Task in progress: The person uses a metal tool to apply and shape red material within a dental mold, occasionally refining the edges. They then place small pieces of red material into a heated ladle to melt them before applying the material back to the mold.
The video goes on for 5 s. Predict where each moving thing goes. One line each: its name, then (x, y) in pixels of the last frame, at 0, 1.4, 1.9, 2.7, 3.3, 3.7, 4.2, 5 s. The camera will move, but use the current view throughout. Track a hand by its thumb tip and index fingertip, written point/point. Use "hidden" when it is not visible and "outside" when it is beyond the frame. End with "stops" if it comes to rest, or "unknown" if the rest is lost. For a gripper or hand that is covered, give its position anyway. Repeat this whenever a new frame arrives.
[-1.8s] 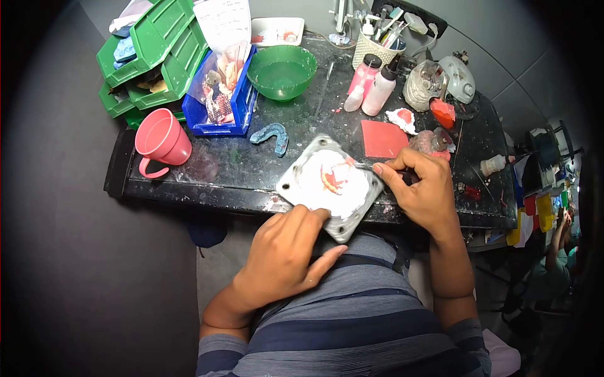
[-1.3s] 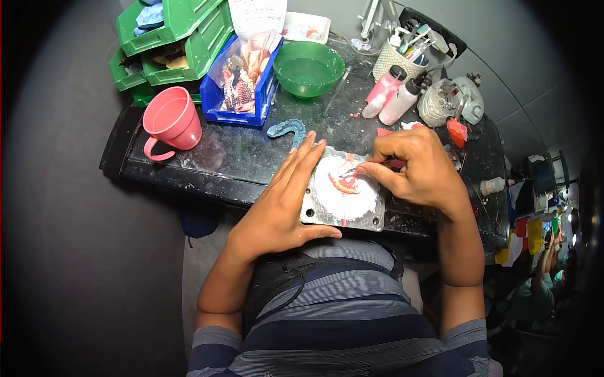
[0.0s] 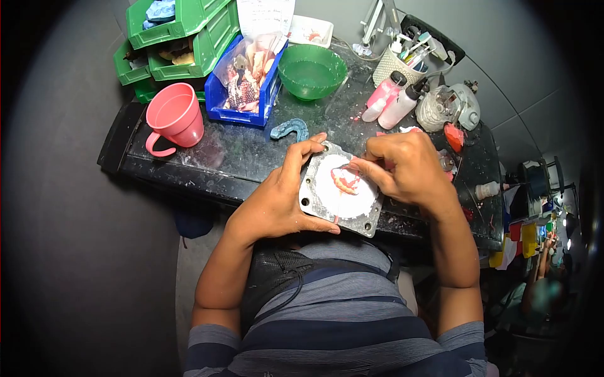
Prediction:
thin metal carving tool: (349, 166) (346, 158) (350, 151) (351, 164) (362, 152) (424, 189) (474, 168) (454, 111)
left hand: (337, 233)/(320, 146) (334, 232)/(322, 147) (335, 233)/(323, 146) (328, 228)/(324, 149) (329, 226)/(321, 145) (324, 224)/(322, 150) (326, 217)/(313, 152) (258, 193)/(250, 153)
right hand: (356, 166)/(374, 162) (350, 156)/(374, 151) (356, 148)/(375, 143) (355, 165)/(370, 161) (362, 157)/(380, 153) (417, 189)/(438, 188) (472, 169)/(480, 174) (462, 118)/(451, 112)

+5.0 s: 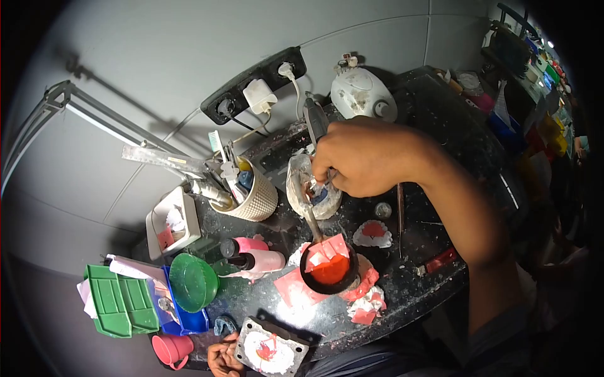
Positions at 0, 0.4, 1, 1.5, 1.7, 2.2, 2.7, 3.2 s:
thin metal carving tool: (327, 177) (325, 162) (329, 174) (326, 176) (330, 182) (332, 181) (327, 178) (318, 185)
right hand: (343, 176)/(327, 178) (339, 162)/(324, 162) (341, 176)/(325, 179) (345, 175)/(323, 177) (344, 184)/(324, 190) (351, 182)/(329, 181) (336, 183)/(328, 180) (323, 189)/(333, 180)

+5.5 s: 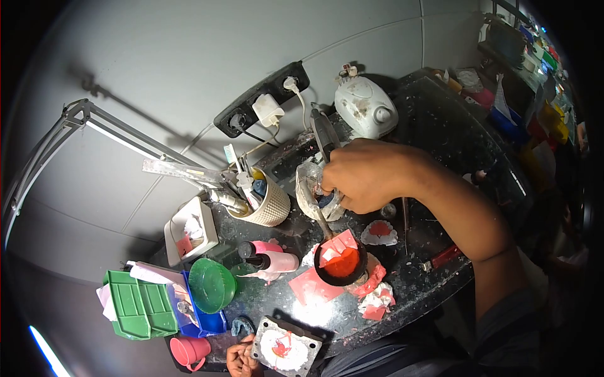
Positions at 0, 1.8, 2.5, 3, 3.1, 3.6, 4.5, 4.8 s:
thin metal carving tool: (332, 195) (319, 190) (317, 190) (318, 191) (318, 190) (324, 178) (336, 160) (394, 207)
left hand: (241, 366)/(235, 344) (240, 364)/(234, 345) (239, 364)/(234, 344) (240, 363)/(234, 344) (240, 363)/(234, 344) (241, 365)/(236, 345) (246, 359)/(239, 338) (245, 374)/(233, 359)
right hand: (351, 195)/(343, 190) (332, 184)/(334, 182) (330, 188)/(335, 184) (328, 190)/(335, 183) (326, 191)/(332, 183) (327, 190)/(330, 185) (346, 173)/(348, 166) (383, 239)/(387, 234)

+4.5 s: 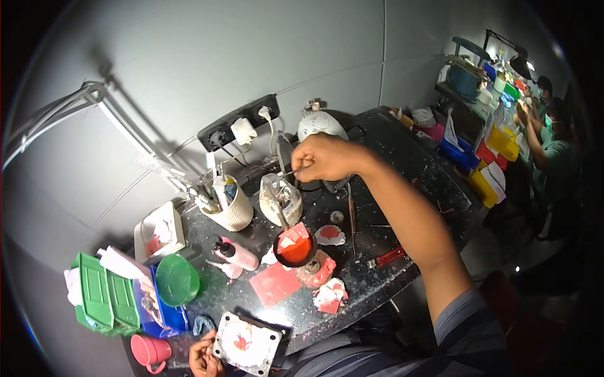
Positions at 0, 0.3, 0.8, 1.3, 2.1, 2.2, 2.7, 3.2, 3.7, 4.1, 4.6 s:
thin metal carving tool: (294, 172) (333, 186) (280, 370) (275, 356) (270, 368) (271, 369) (274, 365) (277, 361) (262, 331) (251, 325) (242, 329)
left hand: (208, 358)/(201, 339) (208, 368)/(196, 353) outside/(278, 371) (255, 373)/(253, 370) (257, 373)/(257, 371) (257, 373)/(257, 371) (253, 367)/(251, 363) (224, 367)/(194, 346) (266, 364)/(217, 331) (273, 361)/(216, 326) (273, 361)/(215, 327)
right hand: (302, 181)/(304, 177) (326, 210)/(330, 209) (282, 372)/(279, 368) (275, 367)/(279, 365) (280, 372)/(283, 366) (279, 373)/(283, 368) outside/(293, 371) (282, 366)/(281, 361) (263, 334)/(268, 325) (256, 327)/(258, 325) (248, 328)/(257, 330)

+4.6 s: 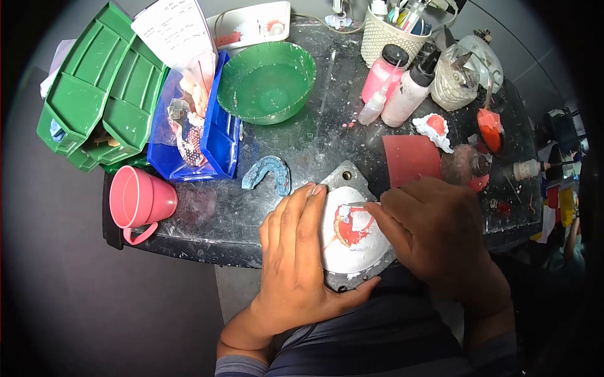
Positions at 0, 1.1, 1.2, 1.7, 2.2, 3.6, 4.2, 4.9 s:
thin metal carving tool: (364, 206) (373, 252) (367, 252) (361, 257) (361, 255) (415, 238) (401, 248) (424, 245)
left hand: (363, 275)/(320, 186) (336, 276)/(306, 199) (337, 275)/(305, 198) (335, 274)/(299, 197) (334, 271)/(302, 197) (361, 293)/(330, 198) (363, 296)/(336, 208) (357, 298)/(326, 202)
right hand: (377, 210)/(398, 218) (384, 251)/(408, 251) (377, 255)/(403, 255) (369, 265)/(394, 264) (373, 258)/(392, 251) (397, 256)/(409, 232) (391, 263)/(391, 246) (390, 238)/(393, 230)

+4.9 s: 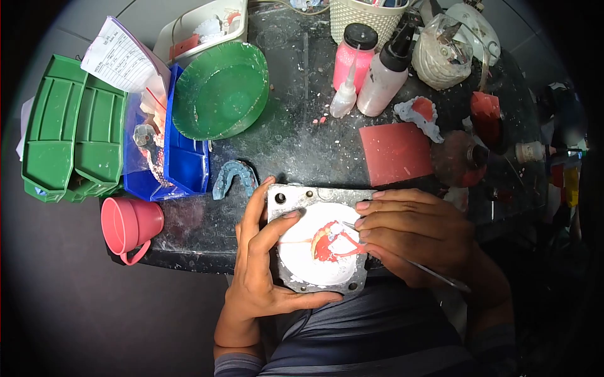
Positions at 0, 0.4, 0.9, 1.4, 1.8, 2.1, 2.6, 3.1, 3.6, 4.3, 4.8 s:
thin metal carving tool: (404, 257) (402, 261) (432, 248) (418, 252) (422, 250) (368, 239) (358, 238) stops
left hand: (340, 302)/(294, 215) (341, 298)/(294, 210) (335, 294)/(290, 205) (320, 280)/(278, 208) (334, 264)/(287, 196) (337, 258)/(291, 195) (342, 240)/(290, 182) stops
right hand: (366, 248)/(368, 243) (366, 248)/(366, 241) (386, 245)/(386, 232) (416, 271)/(407, 224) (416, 249)/(409, 240) (387, 243)/(384, 236) (379, 242)/(369, 236) stops

